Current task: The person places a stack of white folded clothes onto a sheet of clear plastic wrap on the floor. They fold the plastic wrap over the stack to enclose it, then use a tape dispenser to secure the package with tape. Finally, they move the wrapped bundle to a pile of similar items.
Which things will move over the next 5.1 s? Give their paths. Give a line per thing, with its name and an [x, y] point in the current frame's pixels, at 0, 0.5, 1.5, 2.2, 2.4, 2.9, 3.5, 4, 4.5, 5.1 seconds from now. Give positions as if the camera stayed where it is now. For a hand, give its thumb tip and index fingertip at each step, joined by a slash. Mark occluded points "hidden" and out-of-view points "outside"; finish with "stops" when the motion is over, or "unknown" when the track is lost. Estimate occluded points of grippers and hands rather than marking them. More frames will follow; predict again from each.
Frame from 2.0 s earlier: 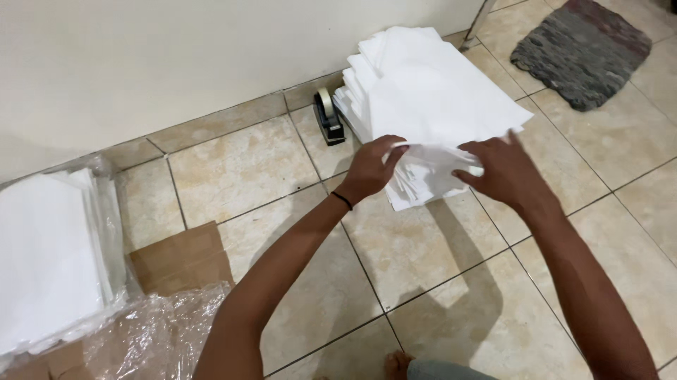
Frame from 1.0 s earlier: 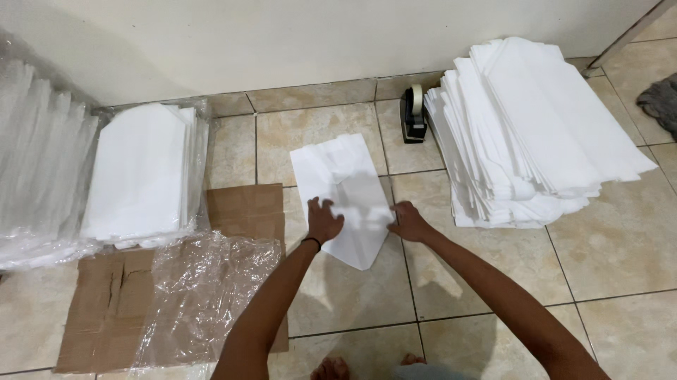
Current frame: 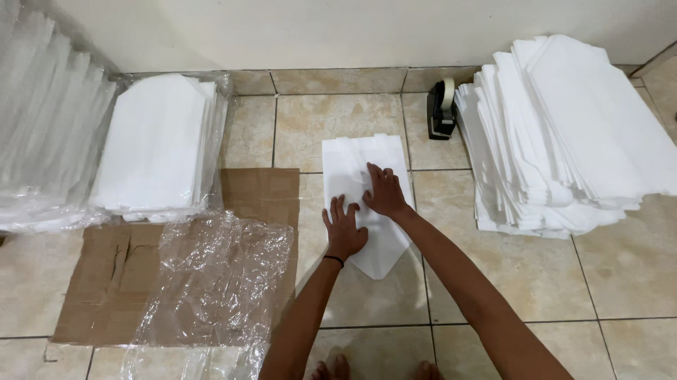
white fabric tote bag: [367, 203] [374, 212] [372, 216] [372, 218] [372, 218] [372, 218] [372, 218] [372, 218] hidden hidden
white fabric tote bag: [601, 116] [601, 116] [601, 116] [601, 116] [601, 116] [614, 124] [468, 154] [375, 267] [372, 251] [370, 222]
left hand: [361, 231]/[358, 211] [367, 206]/[359, 189] [367, 168]/[358, 143] [478, 184]/[485, 166] [534, 193]/[575, 160] [584, 184]/[582, 188] [408, 97]/[413, 105] [336, 212]/[329, 208] [332, 203]/[324, 200] [331, 163]/[327, 163]
right hand: [368, 194]/[368, 165] [382, 148]/[378, 144] [379, 185]/[389, 167] [549, 191]/[550, 167] [584, 217]/[611, 166] [619, 199]/[617, 188] [536, 114]/[557, 112] [387, 178]/[395, 170] [377, 148]/[382, 155] [392, 155]/[396, 150]

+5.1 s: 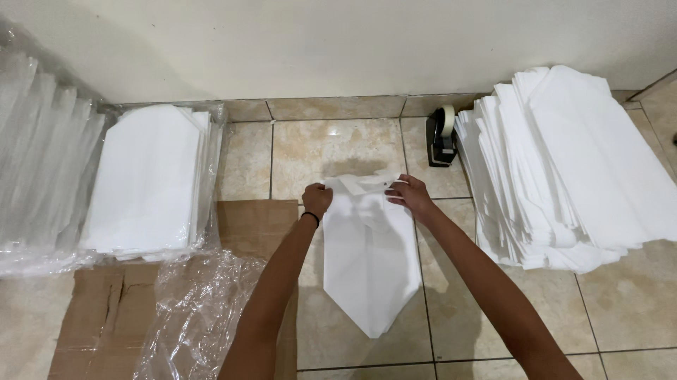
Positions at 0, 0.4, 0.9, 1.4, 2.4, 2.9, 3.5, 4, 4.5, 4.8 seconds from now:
white fabric tote bag: [370, 251] [368, 245] [368, 243] [373, 240] [382, 236] [382, 236] hidden hidden hidden hidden
white fabric tote bag: [603, 153] [603, 153] [603, 153] [603, 153] [609, 168] [503, 294] [372, 265] [378, 267] [377, 245] [375, 231]
left hand: [329, 190]/[325, 188] [329, 212]/[313, 206] [327, 229]/[323, 218] [353, 265]/[342, 219] [354, 287]/[354, 244] [412, 281]/[381, 203] [350, 241]/[349, 231] [344, 242]/[339, 237] [335, 207]/[334, 207] [332, 192]/[328, 193]
right hand: [392, 185]/[396, 178] [396, 243]/[412, 210] [404, 245]/[412, 220] [434, 216]/[436, 197] [620, 208]/[616, 198] [482, 259]/[482, 229] [400, 180]/[406, 174] [386, 166]/[404, 175] [397, 153]/[393, 159] [395, 166]/[396, 171]

